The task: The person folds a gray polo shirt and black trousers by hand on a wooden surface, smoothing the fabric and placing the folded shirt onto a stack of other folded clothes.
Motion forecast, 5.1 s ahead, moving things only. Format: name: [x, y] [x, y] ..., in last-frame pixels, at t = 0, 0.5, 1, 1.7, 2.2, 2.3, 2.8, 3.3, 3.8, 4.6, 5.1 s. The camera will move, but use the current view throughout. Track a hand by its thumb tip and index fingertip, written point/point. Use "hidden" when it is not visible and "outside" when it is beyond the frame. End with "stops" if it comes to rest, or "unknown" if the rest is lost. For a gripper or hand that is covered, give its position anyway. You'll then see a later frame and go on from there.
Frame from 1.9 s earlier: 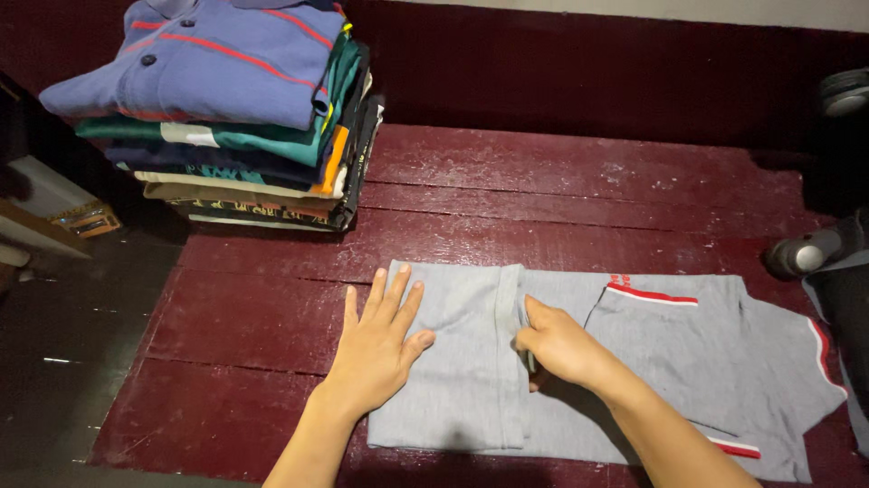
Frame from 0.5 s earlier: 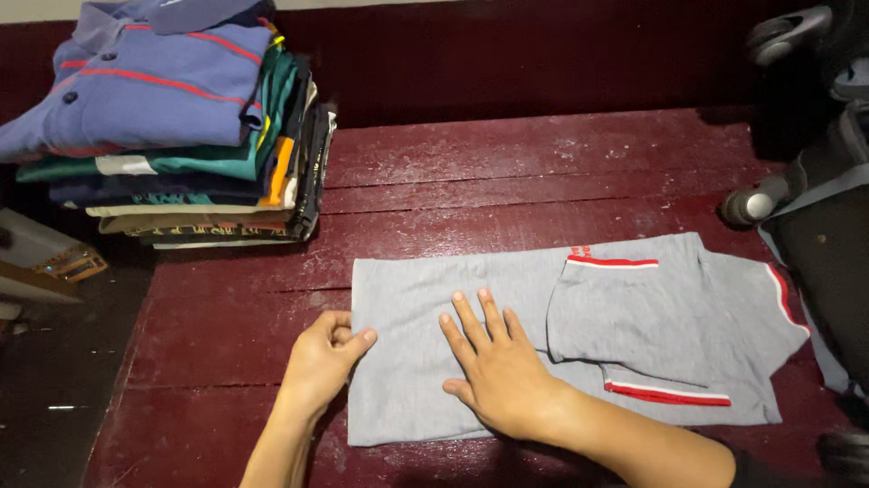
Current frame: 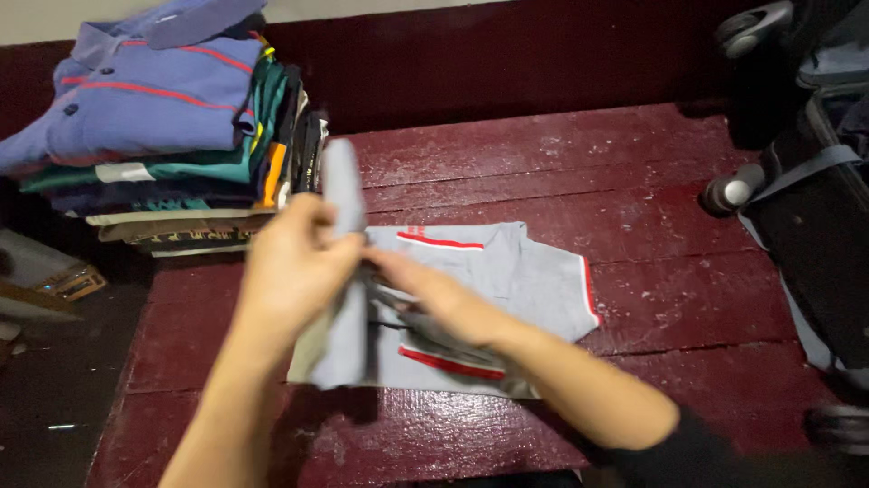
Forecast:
gray polo shirt with red trim: [428, 305] [490, 296] [489, 299] [492, 291] [499, 291] [499, 291] [493, 290] [496, 290] [498, 289] [498, 294] [492, 289]
left hand: [358, 243]/[342, 223] [462, 279]/[448, 235] [434, 276]/[411, 263] [486, 339]/[479, 317] [456, 207]/[452, 207] [469, 197]/[462, 207] [468, 201]/[451, 199] [439, 201]/[432, 197] [412, 192]/[427, 195] [422, 184]/[421, 191] [422, 185]/[413, 176]
right hand: [397, 271]/[371, 254] [569, 277]/[552, 268] [553, 300]/[535, 306] [562, 204]/[541, 211] [528, 208]/[514, 189] [496, 212]/[487, 198] [488, 192]/[494, 197] [518, 206]/[531, 194] [557, 175]/[534, 180] [541, 187]/[531, 173] [459, 242]/[462, 233]

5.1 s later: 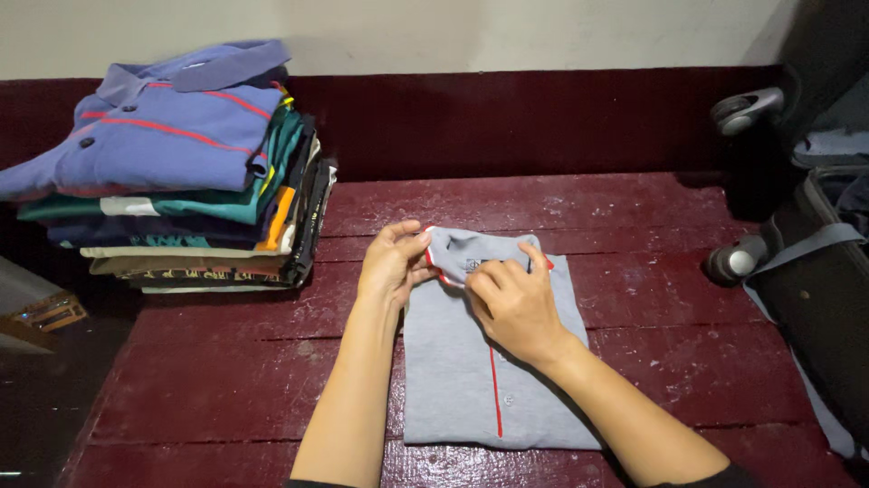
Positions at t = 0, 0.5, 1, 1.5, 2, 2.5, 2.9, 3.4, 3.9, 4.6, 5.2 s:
left hand: [429, 234]/[420, 224] [429, 227]/[427, 216] [465, 260]/[466, 237] [430, 228]/[433, 216] [440, 238]/[438, 231] [438, 242]/[434, 235] [437, 239]/[436, 229] [429, 262]/[447, 259] [439, 267]/[448, 253] [484, 277]/[483, 265] [484, 271]/[486, 243]
right hand: [465, 294]/[469, 285] [466, 291]/[473, 277] [519, 259]/[525, 245] [536, 238]/[537, 237] [534, 235]/[536, 232] [546, 224]/[540, 224] [536, 258]/[530, 256] [470, 291]/[480, 288] [505, 251]/[495, 246] [531, 251]/[539, 253] [537, 259]/[544, 259]

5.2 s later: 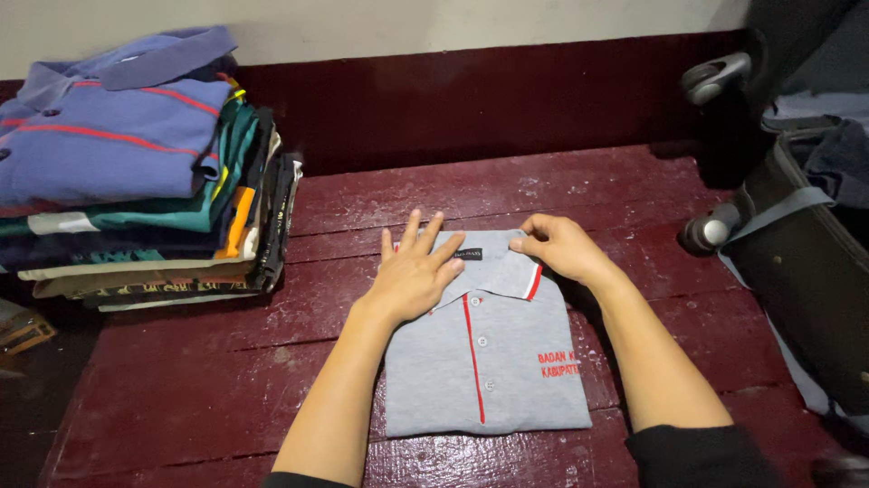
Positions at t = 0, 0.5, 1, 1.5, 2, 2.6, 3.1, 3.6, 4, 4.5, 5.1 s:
left hand: [458, 262]/[458, 233] [393, 219]/[390, 220] [409, 210]/[404, 216] [454, 270]/[430, 238] [442, 267]/[427, 240] [493, 353]/[467, 299] [431, 317]/[384, 281] [443, 321]/[398, 281] [461, 334]/[425, 287] [470, 343]/[439, 291] [470, 347]/[442, 295]
right hand: [511, 244]/[519, 244] [480, 238]/[481, 228] [451, 281]/[457, 281] [457, 265]/[449, 254] [458, 274]/[448, 256] [478, 378]/[476, 312] [480, 366]/[488, 301] [493, 338]/[520, 282] [483, 352]/[502, 288] [483, 352]/[501, 286] [472, 395]/[481, 319]

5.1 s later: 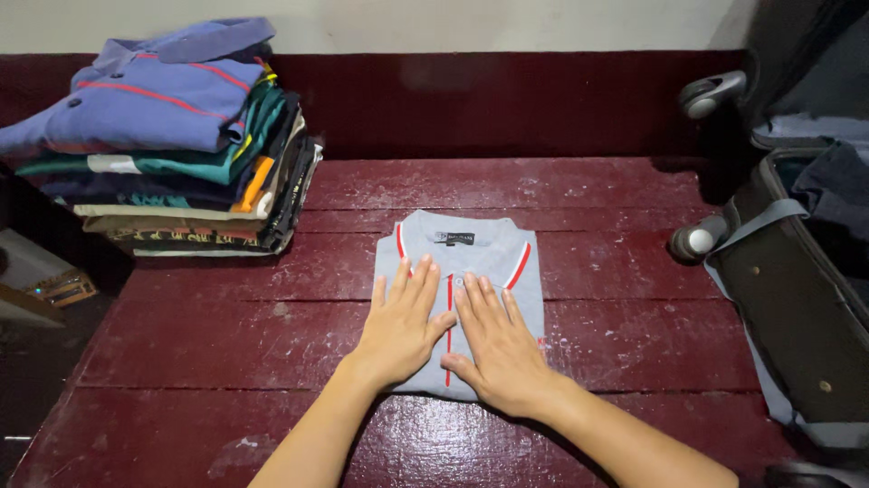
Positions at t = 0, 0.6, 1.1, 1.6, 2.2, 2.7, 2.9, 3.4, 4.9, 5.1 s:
left hand: [451, 316]/[432, 266] [445, 309]/[426, 261] [457, 321]/[441, 265] [454, 319]/[434, 259] [435, 295]/[423, 256] [432, 294]/[413, 247] [444, 304]/[427, 258] [447, 304]/[430, 259] [432, 294]/[408, 248] [433, 300]/[415, 255]
right hand: [446, 357]/[463, 288] [460, 331]/[478, 271] [458, 331]/[484, 271] [482, 312]/[508, 261] [488, 295]/[503, 249] [478, 295]/[506, 242] [468, 308]/[492, 257] [485, 287]/[508, 243] [465, 324]/[487, 264] [461, 328]/[484, 269]

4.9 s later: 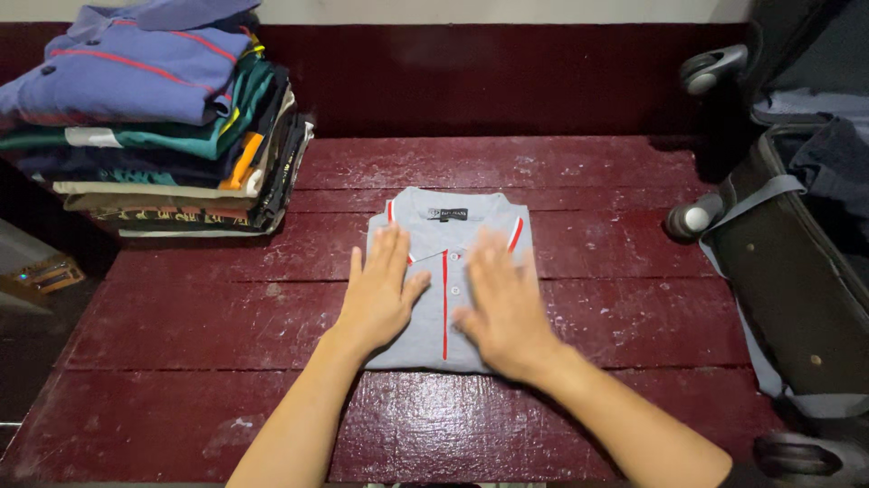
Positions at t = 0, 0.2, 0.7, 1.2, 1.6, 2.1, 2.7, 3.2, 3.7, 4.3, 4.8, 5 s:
left hand: [424, 277]/[399, 231] [426, 283]/[407, 237] [425, 281]/[405, 236] [422, 280]/[404, 236] [421, 280]/[403, 236] [425, 282]/[406, 238] [445, 305]/[434, 257] [443, 309]/[437, 264] [443, 306]/[435, 253] [412, 270]/[391, 227] [412, 276]/[408, 237] [410, 276]/[408, 237]
right hand: [458, 306]/[480, 245] [454, 310]/[476, 251] [456, 308]/[479, 249] [459, 297]/[482, 237] [499, 256]/[539, 215] [478, 276]/[509, 230] [415, 239]/[410, 204] [380, 251]/[371, 224] [407, 214]/[404, 171] [472, 260]/[494, 207] [428, 383]/[404, 309] [419, 395]/[394, 343]

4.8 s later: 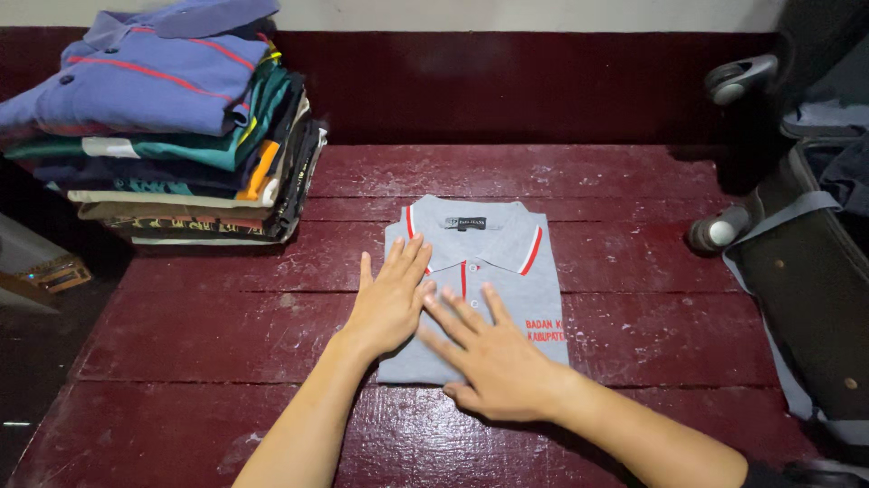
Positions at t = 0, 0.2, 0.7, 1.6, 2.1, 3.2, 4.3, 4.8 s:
left hand: [430, 287]/[426, 247] [429, 286]/[426, 247] [432, 285]/[426, 248] [449, 302]/[439, 252] [431, 284]/[402, 242] [429, 281]/[402, 239] [418, 277]/[406, 242] [415, 278]/[399, 243]
right hand: [447, 395]/[424, 321] [439, 408]/[413, 355] [482, 298]/[481, 254] [478, 290]/[496, 240] [520, 253]/[550, 224] [487, 281]/[507, 230] [427, 418]/[394, 374] [455, 320]/[447, 282]

